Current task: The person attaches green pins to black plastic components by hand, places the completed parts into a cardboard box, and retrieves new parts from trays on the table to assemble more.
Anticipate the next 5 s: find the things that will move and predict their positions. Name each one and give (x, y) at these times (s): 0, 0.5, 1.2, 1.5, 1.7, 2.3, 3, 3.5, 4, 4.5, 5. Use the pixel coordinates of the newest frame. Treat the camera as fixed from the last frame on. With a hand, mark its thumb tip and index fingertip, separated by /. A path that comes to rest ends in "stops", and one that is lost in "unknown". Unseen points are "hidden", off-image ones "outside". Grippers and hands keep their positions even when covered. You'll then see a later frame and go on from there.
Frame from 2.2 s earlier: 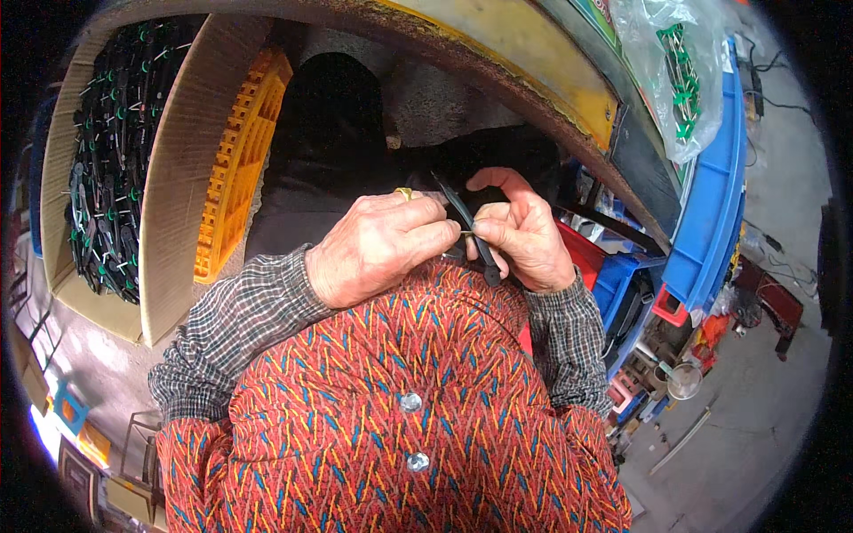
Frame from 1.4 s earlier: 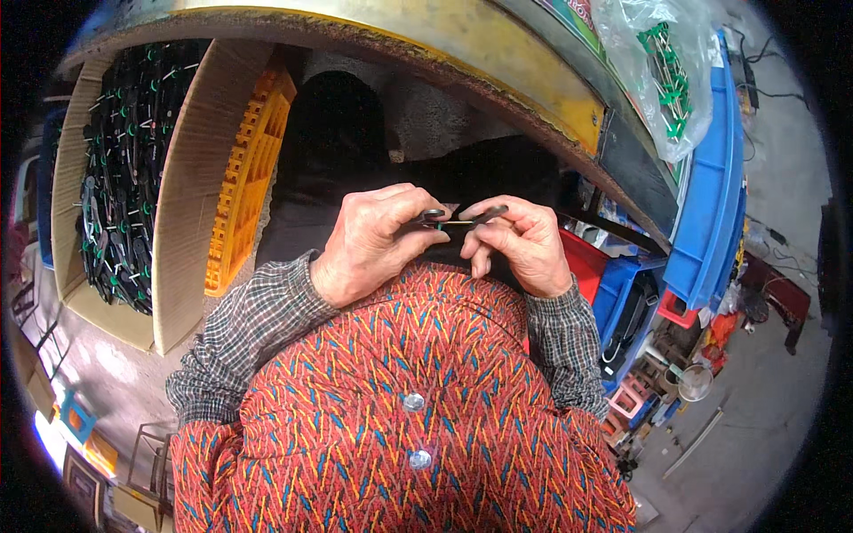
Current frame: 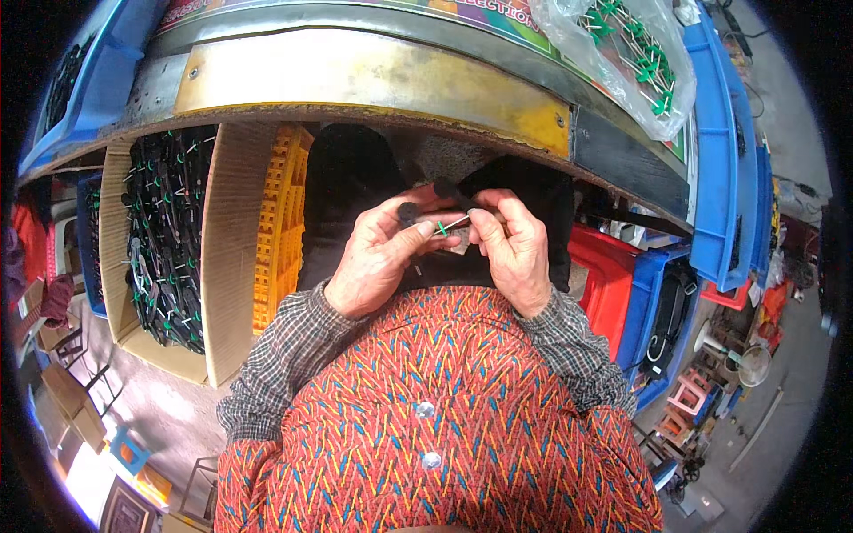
black two-legged compass assembly with green wheel pin: (443, 228) (447, 228) (442, 218) (439, 219) (436, 219) (434, 215) (431, 217) (425, 221) (419, 225) (423, 225) (426, 216)
left hand: (429, 221)/(440, 188) (435, 227)/(449, 178) (432, 230)/(437, 162) (433, 231)/(437, 153) (428, 228)/(432, 150) (424, 200)/(426, 146) (410, 177)/(427, 158) (393, 175)/(420, 171) (386, 170)/(415, 184) (390, 168)/(411, 190) (402, 212)/(401, 186)
right hand: (473, 214)/(474, 202) (473, 214)/(485, 184) (423, 277)/(472, 150) (413, 285)/(464, 151) (415, 274)/(464, 150) (418, 265)/(465, 164) (424, 265)/(461, 174) (424, 264)/(452, 180) (418, 263)/(437, 209) (421, 253)/(437, 228) (425, 241)/(437, 223)

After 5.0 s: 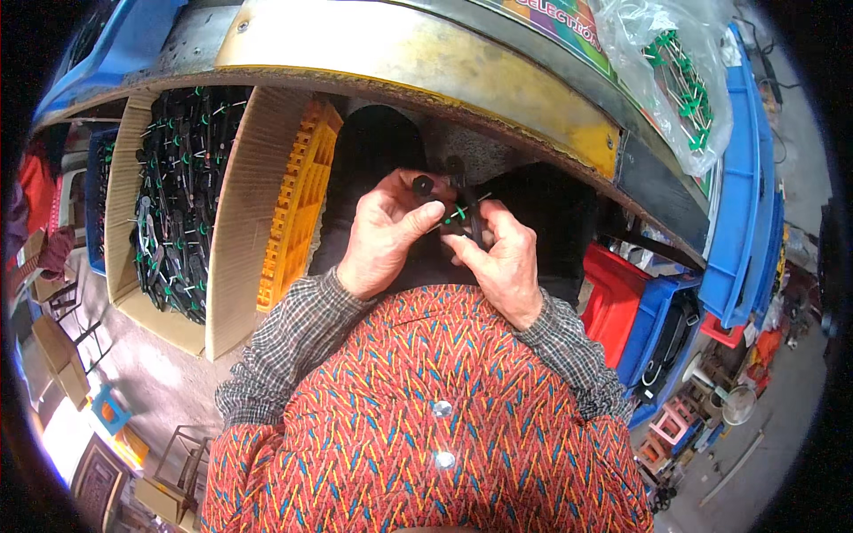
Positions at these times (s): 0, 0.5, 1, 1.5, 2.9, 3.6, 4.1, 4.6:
black two-legged compass assembly with green wheel pin: (458, 213) (444, 219) (441, 220) (443, 220) (434, 226) stops
left hand: (438, 206)/(438, 179) (431, 201)/(437, 200) (431, 199)/(440, 200) (433, 194)/(438, 203) stops
right hand: (452, 238)/(466, 221) (457, 231)/(452, 234) (452, 235)/(448, 238) (452, 234)/(448, 240) (444, 225)/(441, 224) (440, 229)/(435, 230) stops

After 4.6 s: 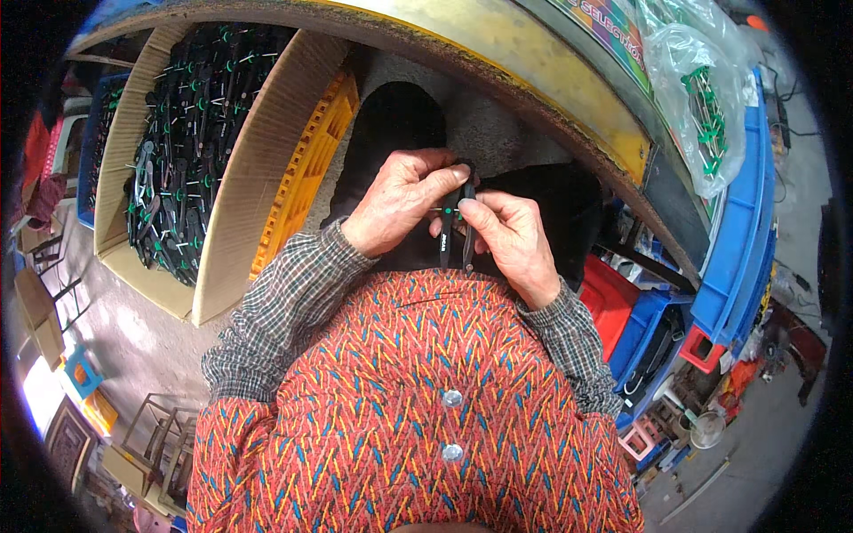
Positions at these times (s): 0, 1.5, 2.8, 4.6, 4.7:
black two-legged compass assembly with green wheel pin: (454, 213) (455, 209) (447, 202) (194, 186) (195, 185)
left hand: (462, 172)/(466, 186) (461, 172)/(468, 176) (450, 164)/(456, 175) (173, 152)/(185, 153) (174, 151)/(187, 150)

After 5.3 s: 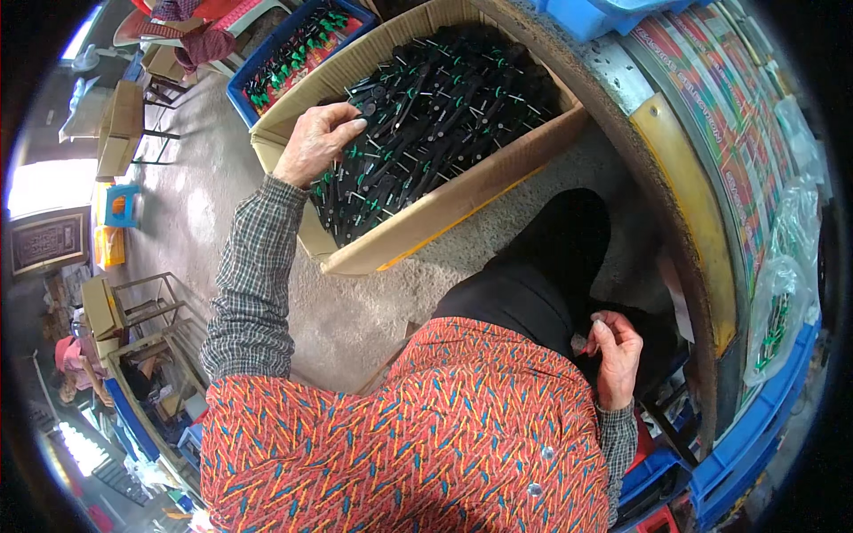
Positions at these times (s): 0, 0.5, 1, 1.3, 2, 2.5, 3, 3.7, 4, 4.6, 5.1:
black two-legged compass assembly with green wheel pin: (353, 152) (344, 155) (341, 170) hidden hidden hidden hidden hidden hidden hidden hidden
black plastic compass leg: hidden hidden hidden hidden hidden hidden hidden outside outside outside (725, 148)
left hand: (361, 124)/(358, 127) (347, 135)/(344, 131) (342, 149)/(344, 134) (344, 165)/(346, 148) outside outside/(608, 4) (613, 4)/(604, 6) outside outside outside (727, 136)/(717, 153)
right hand: (598, 322)/(593, 319) (596, 324)/(591, 320) (595, 322)/(588, 321) (593, 323)/(588, 319) (588, 323)/(583, 322) (588, 317)/(584, 316) (587, 315)/(583, 313) (589, 317)/(587, 315) (599, 321)/(595, 319) (673, 366)/(678, 359) (721, 415)/(727, 410)

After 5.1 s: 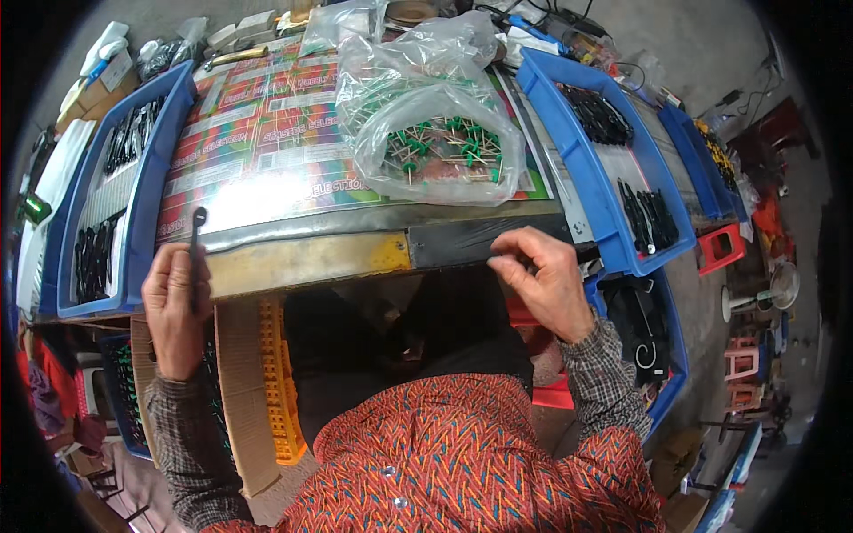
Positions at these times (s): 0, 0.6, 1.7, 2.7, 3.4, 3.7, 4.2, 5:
black plastic compass leg: (196, 253) (289, 276) (331, 292) (322, 319) (326, 324) (327, 322) (330, 326) (322, 338)
metal pin with green wheel: hidden (476, 154) (391, 286) (365, 324) (368, 327) (366, 328) (367, 332) (368, 349)
left hand: (184, 255)/(200, 260) (280, 292)/(282, 294) (344, 304)/(344, 292) (335, 326)/(339, 332) (341, 331)/(344, 337) (342, 331)/(344, 335) (344, 334)/(345, 336) (319, 350)/(322, 340)
right hand: (496, 261)/(501, 247) (480, 167)/(493, 164) (424, 294)/(429, 286) (380, 322)/(391, 325) (381, 323)/(389, 328) (378, 328)/(386, 328) (370, 343)/(372, 327) (367, 361)/(373, 349)

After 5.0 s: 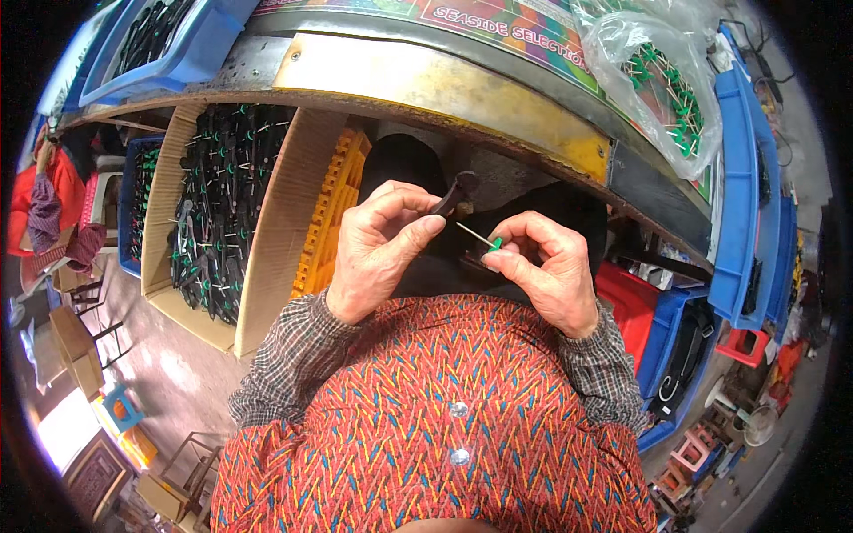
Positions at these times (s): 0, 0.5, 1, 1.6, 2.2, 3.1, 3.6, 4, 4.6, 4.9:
black plastic compass leg: (445, 205) (404, 226) (373, 252) (360, 258) (352, 257) (349, 261) (359, 259) (349, 258) (355, 258) (358, 258)
metal pin with green wheel: (494, 245) (473, 263) (439, 281) (411, 279) (389, 272) (389, 277) (393, 272) (390, 276) (391, 273) (396, 272)
left hand: (436, 219)/(441, 208) (400, 239)/(410, 217) (372, 267)/(387, 246) (359, 272)/(372, 253) (353, 271)/(363, 254) (349, 272)/(362, 258) (360, 272)/(367, 256) (345, 268)/(359, 256) (353, 268)/(366, 256) (359, 270)/(367, 256)
right hand: (488, 259)/(499, 247) (468, 278)/(481, 257) (435, 296)/(446, 273) (411, 296)/(419, 274) (391, 285)/(396, 268) (391, 289)/(394, 269) (392, 284)/(398, 268) (391, 285)/(395, 269) (393, 283)/(399, 267) (395, 285)/(405, 272)

